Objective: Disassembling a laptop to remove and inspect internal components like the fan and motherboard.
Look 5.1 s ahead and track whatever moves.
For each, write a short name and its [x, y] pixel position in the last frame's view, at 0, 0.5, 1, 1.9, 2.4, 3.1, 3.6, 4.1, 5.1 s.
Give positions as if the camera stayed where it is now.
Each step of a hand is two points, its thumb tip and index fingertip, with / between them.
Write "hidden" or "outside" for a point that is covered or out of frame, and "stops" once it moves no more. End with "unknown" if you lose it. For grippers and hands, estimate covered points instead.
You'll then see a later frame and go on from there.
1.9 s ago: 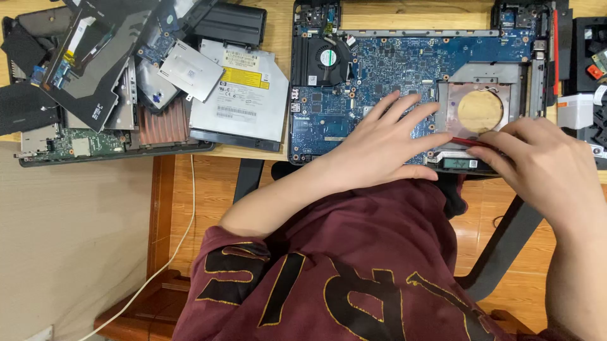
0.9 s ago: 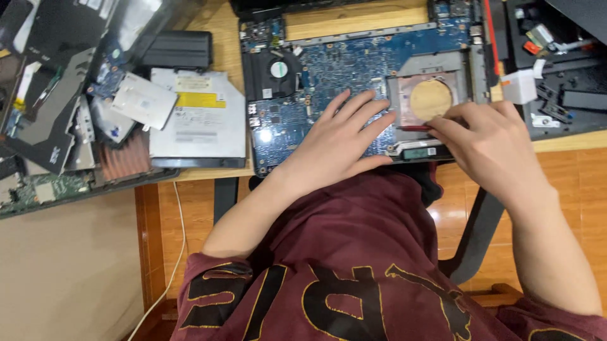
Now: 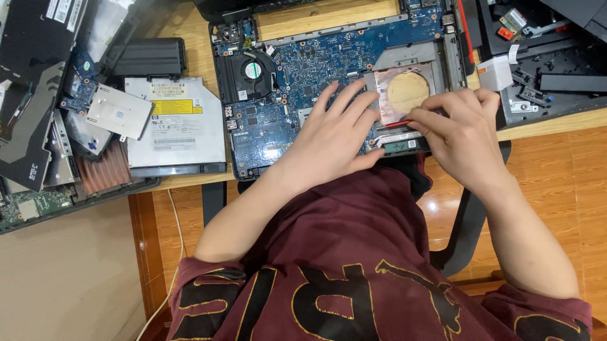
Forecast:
red-handled screwdriver: [402, 122] [404, 119] [479, 25] [460, 16] [460, 21] [460, 21] [472, 22] [405, 87] [393, 64]
left hand: [381, 154]/[374, 113] [380, 147]/[378, 108] [415, 58]/[416, 25] [425, 46]/[425, 18] [428, 45]/[431, 14] [424, 43]/[433, 5] [426, 39]/[428, 8] [352, 86]/[363, 59] [361, 51]/[363, 15]
right hand: [412, 125]/[413, 117] [418, 121]/[416, 110] [496, 36]/[495, 35] [498, 12]/[491, 13] [498, 17]/[498, 20] [495, 16]/[470, 8] [483, 22]/[487, 11] [426, 97]/[416, 81] [403, 74]/[403, 61]

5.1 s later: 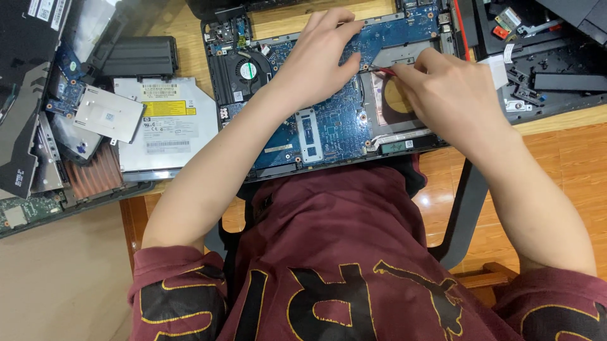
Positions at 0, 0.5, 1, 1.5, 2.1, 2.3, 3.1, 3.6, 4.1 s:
red-handled screwdriver: [389, 71] [386, 71] [386, 72] [399, 90] [400, 170] [400, 192] [433, 159] [424, 155] [427, 152]
left hand: [356, 58]/[357, 22] [365, 71]/[360, 15] [369, 70]/[359, 30] [367, 57]/[360, 25] [341, 198]/[336, 151] [354, 221]/[358, 198] [260, 132]/[272, 108] [239, 90]/[256, 61] [256, 86]/[259, 54]
right hand: [398, 81]/[399, 69] [392, 82]/[393, 69] [394, 81]/[392, 66] [404, 98]/[408, 90] [407, 176]/[391, 157] [400, 207]/[395, 184] [437, 171]/[425, 147] [430, 167]/[419, 144] [432, 163]/[422, 140]

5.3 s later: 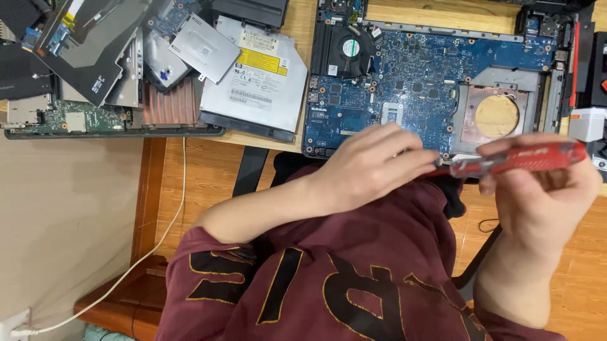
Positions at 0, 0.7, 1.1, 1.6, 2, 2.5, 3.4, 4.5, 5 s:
red-handled screwdriver: [493, 164] [488, 44] [449, 32] [437, 34] [436, 32] [401, 17] outside outside outside
left hand: [422, 175]/[433, 160] [353, 90]/[354, 53] [353, 84]/[353, 44] [353, 83]/[360, 51] [351, 83]/[359, 51] [374, 58]/[379, 48] [386, 53]/[385, 44] [391, 53]/[373, 50] [395, 63]/[385, 36]
right hand: [511, 166]/[518, 155] [489, 60]/[536, 14] [444, 41]/[463, 14] [431, 42]/[457, 8] [428, 46]/[444, 19] [403, 24]/[409, 14] outside [394, 12]/outside [401, 5]/outside

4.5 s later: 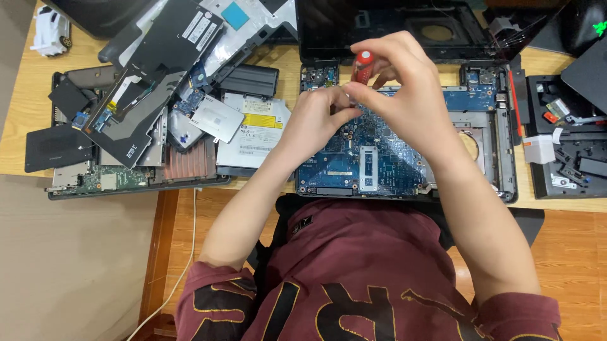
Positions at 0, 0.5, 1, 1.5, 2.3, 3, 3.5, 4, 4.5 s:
red-handled screwdriver: [360, 74] [366, 74] [362, 75] [360, 80] [381, 61] [392, 111] [410, 127] outside [516, 113]
left hand: [357, 114]/[344, 112] [360, 121]/[350, 102] [359, 119]/[346, 109] [358, 111]/[339, 109] [344, 123]/[343, 118] [351, 112]/[360, 109] [367, 134]/[375, 130] [317, 107]/[327, 106] [325, 131]/[321, 116]
right hand: [349, 89]/[355, 49] [352, 84]/[364, 39] [351, 90]/[365, 30] [347, 98]/[356, 51] [369, 78]/[385, 35] [370, 119]/[373, 104] [410, 134]/[419, 109] outside unknown

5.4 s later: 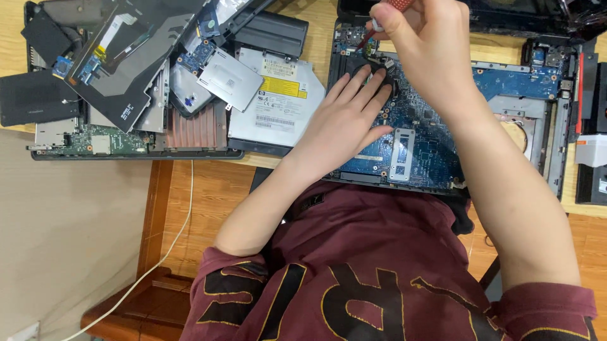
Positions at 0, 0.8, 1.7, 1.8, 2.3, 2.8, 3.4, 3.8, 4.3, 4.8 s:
red-handled screwdriver: [381, 19] [376, 27] [370, 30] [371, 30] [467, 34] [396, 84] [388, 67] [391, 56] [398, 48] [390, 54]
black laptop cooling fan: [368, 74] [368, 74] [368, 74] [368, 74] [368, 74] [359, 77] [358, 78] [360, 78] [362, 77] [361, 86]
left hand: [391, 130]/[387, 86] [389, 131]/[386, 89] [389, 131]/[386, 89] [389, 131]/[386, 89] [369, 116]/[367, 82] [368, 95]/[357, 90] [355, 114]/[350, 108] [347, 111]/[348, 102] [348, 109]/[346, 104] [360, 123]/[359, 112]
right hand: [383, 8]/[386, 3] [378, 14]/[386, 16] [380, 10]/[379, 4] [381, 11]/[383, 8] [451, 37]/[454, 47] [387, 98]/[394, 75] [371, 88]/[390, 61] [377, 78]/[387, 60] [379, 70]/[386, 69] [377, 73]/[387, 69]

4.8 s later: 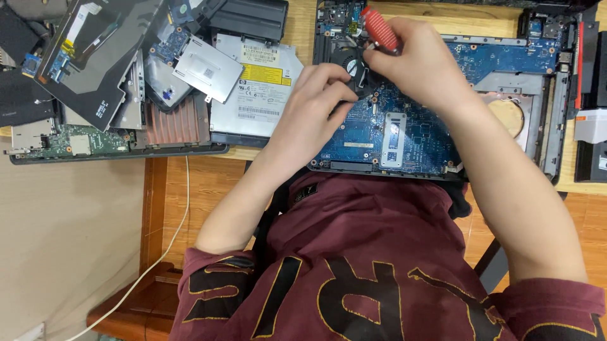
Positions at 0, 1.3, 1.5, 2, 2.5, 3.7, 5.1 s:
red-handled screwdriver: [382, 32] [484, 78] [470, 90] [465, 98] [457, 97] outside hidden
black laptop cooling fan: [352, 69] [399, 124] [413, 141] [414, 148] [410, 147] [405, 133] [272, 28]
left hand: [351, 108]/[350, 97] [376, 169]/[376, 62] [387, 180]/[405, 83] [384, 183]/[408, 105] [383, 180]/[413, 111] [380, 169]/[400, 83] [290, 69]/[305, 30]
right hand: [368, 54]/[380, 49] [445, 81]/[431, 74] [438, 102]/[416, 97] [428, 117]/[418, 109] [417, 119]/[416, 115] outside unknown

